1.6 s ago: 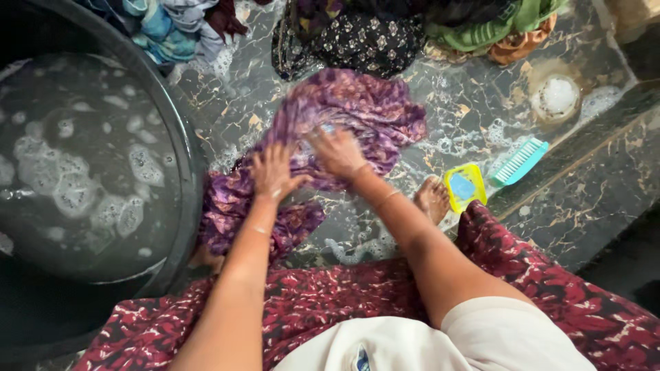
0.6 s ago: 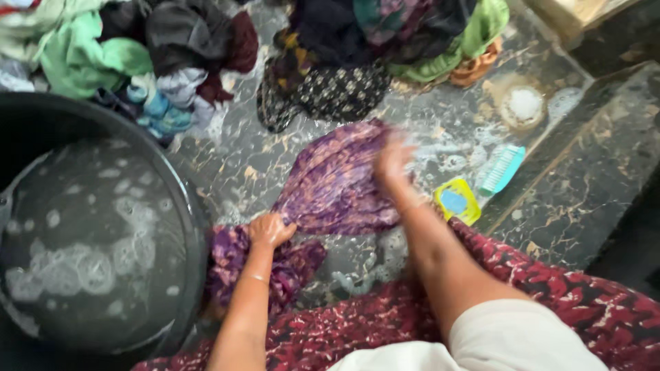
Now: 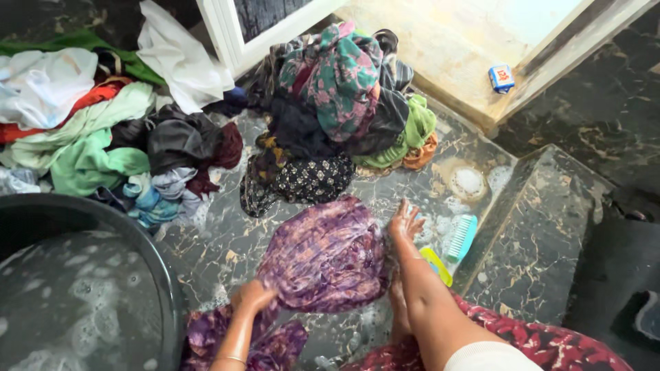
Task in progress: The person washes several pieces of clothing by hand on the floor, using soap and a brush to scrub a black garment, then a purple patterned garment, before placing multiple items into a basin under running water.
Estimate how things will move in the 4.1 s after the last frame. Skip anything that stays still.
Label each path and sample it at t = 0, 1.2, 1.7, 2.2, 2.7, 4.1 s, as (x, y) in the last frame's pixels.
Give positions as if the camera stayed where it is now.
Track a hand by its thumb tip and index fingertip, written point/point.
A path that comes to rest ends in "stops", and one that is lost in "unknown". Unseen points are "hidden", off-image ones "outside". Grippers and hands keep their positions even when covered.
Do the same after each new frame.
purple patterned garment: (315, 263) (284, 244) (264, 231) (273, 258) (257, 242) (263, 226)
left hand: (277, 282)/(263, 286) (250, 234)/(234, 237) (273, 238)/(263, 233) (251, 219)/(238, 222) (269, 250)/(257, 245) (284, 233)/(271, 231)
right hand: (393, 209)/(401, 191) (338, 193)/(348, 187) (280, 225)/(290, 205) (272, 208)/(284, 210) (275, 240)/(281, 215) (277, 235)/(282, 212)

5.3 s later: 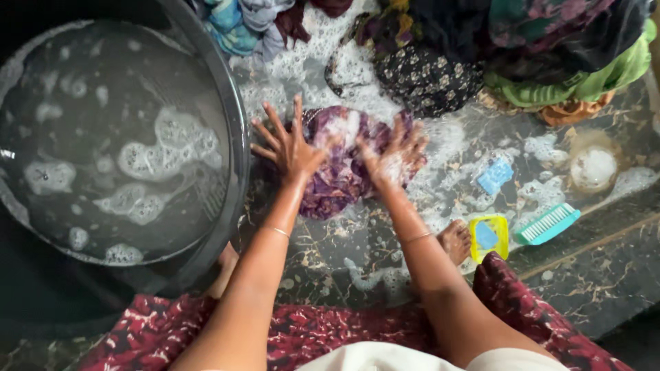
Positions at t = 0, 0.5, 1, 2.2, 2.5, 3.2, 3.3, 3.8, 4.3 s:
purple patterned garment: (340, 157) (334, 137) (332, 142) (381, 168) outside (465, 68) (464, 77) (416, 126) (416, 126)
large black basin: (108, 149) (108, 149) (108, 149) (108, 149) (108, 149) (108, 149) (108, 149) (108, 149) (35, 183)
left hand: (336, 138)/(303, 111) (350, 127)/(344, 128) (332, 110)/(308, 113) (396, 100)/(385, 105) (551, 34)/(545, 12) (417, 123)/(408, 108) (412, 117)/(398, 105) (311, 95)/(284, 79) (251, 85)/(218, 66)
right hand: (357, 142)/(398, 119) (359, 128)/(368, 120) (346, 121)/(365, 111) (404, 112)/(407, 120) (567, 30)/(654, 10) (434, 85)/(454, 73) (427, 76)/(447, 56) (339, 55)/(351, 17) (295, 63)/(283, 20)

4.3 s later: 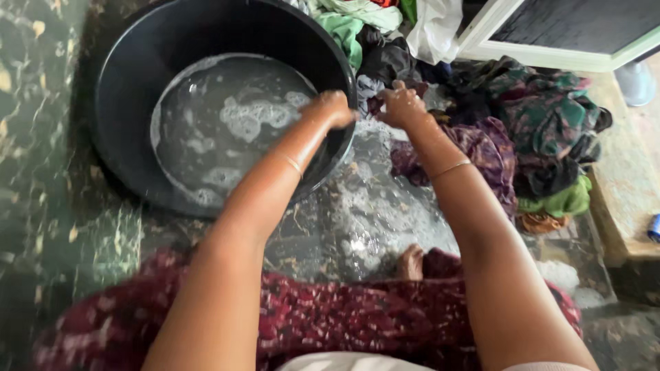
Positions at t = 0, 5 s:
large black basin: (225, 108) (243, 133)
dark gray garment: (387, 60) (321, 54)
right hand: (377, 122)/(379, 97) (302, 88)/(308, 79)

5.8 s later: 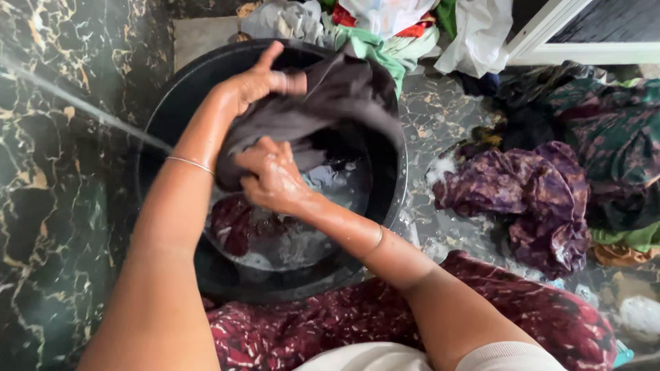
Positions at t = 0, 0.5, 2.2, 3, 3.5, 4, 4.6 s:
dark gray garment: (309, 108) (265, 199) (304, 167) (304, 167) hidden hidden hidden
mint green garment: (371, 49) (371, 49) (375, 40) outside (368, 104) (330, 153) (329, 196)
light gray checked garment: (287, 21) (287, 21) (317, 43) (439, 27) (251, 115) (240, 140) (240, 140)
pale green, red and white clothes bundle: (387, 19) (387, 19) (387, 19) (387, 19) (387, 19) (387, 19) (371, 42)
left hand: (295, 96)/(286, 64) (265, 173)/(269, 153) (313, 46)/(293, 32) (406, 62)/(402, 25) (318, 170)/(310, 109) (322, 216)/(333, 161) (320, 215)/(313, 183)
right hand: (257, 175)/(249, 160) (363, 89)/(382, 81) (369, 84)/(363, 61) (459, 79)/(467, 66) (330, 141)/(332, 89) (359, 69)/(354, 26) (334, 116)/(323, 66)

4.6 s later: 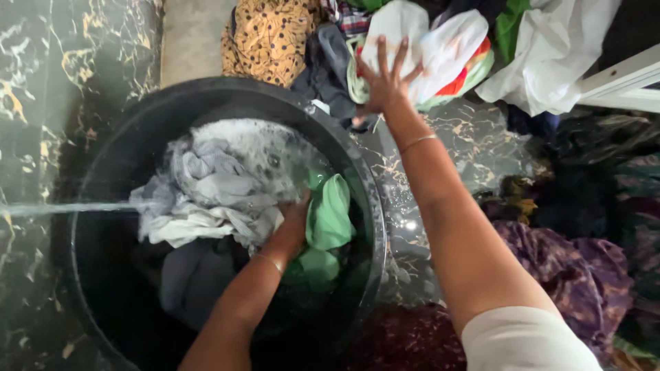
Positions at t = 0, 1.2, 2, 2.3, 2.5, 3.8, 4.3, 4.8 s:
pale green, red and white clothes bundle: (428, 57) (321, 207) outside stops
white garment: (552, 57) (552, 57) (447, 114) (416, 123) (429, 120) (282, 246) (311, 255) (315, 266)
bright green garment: (510, 26) (510, 26) (369, 82) (345, 89) (360, 80) (90, 326) stops
red and white plaid garment: (351, 15) (351, 15) (351, 15) (351, 15) (351, 15) (278, 158) (279, 187) (292, 218)
orange polka-dot garment: (268, 39) (268, 39) (268, 39) (268, 39) (268, 39) (268, 39) (268, 39) (216, 154)
left hand: (315, 228)/(315, 189) (299, 216)/(279, 196) (293, 218)/(277, 204) (287, 212)/(273, 201) (293, 209)/(280, 198) (270, 222)/(268, 204) (286, 228)/(277, 220) (282, 238)/(275, 231)
right hand: (356, 122)/(357, 51) (221, 244)/(227, 202) (376, 168)/(380, 141) (355, 173)/(364, 142) (362, 147)/(378, 127) (294, 328)/(282, 310) (291, 121)/(298, 114) (272, 151)/(282, 127)

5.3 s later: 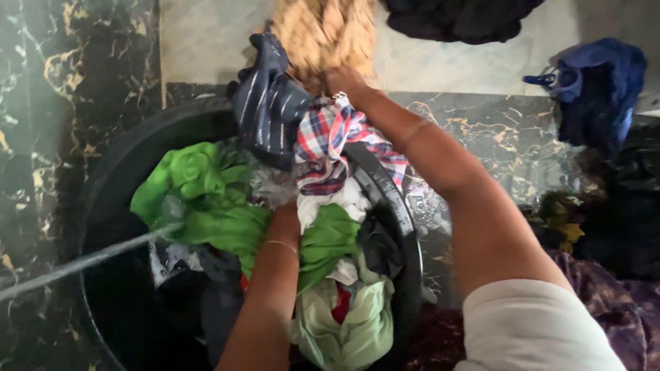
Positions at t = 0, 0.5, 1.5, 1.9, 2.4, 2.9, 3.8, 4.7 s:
white garment: (335, 204) (316, 199) (329, 162) (350, 144) hidden hidden hidden hidden
red and white plaid garment: (335, 144) (374, 91) (334, 92) (391, 45) (490, 159) stops
orange polka-dot garment: (325, 39) (463, 50) (452, 153) outside (319, 354) (314, 280) (268, 173) (215, 244)
black garment: (459, 19) (477, 39) (513, 80) (540, 271) hidden (474, 366) outside outside
royal blue garment: (596, 91) (596, 91) hidden hidden outside outside outside outside
left hand: (301, 172)/(294, 166) (300, 172)/(293, 165) (294, 144)/(286, 135) (345, 111)/(331, 83) (318, 309)/(317, 260) (349, 369)/(299, 251) (228, 177)/(228, 130) (282, 336)/(291, 251)
right hand: (325, 97)/(325, 91) (446, 15)/(452, 14) (479, 114)/(470, 118) outside (326, 338)/(327, 291) (414, 117)/(421, 94) (292, 176)/(292, 143) (322, 277)/(340, 162)

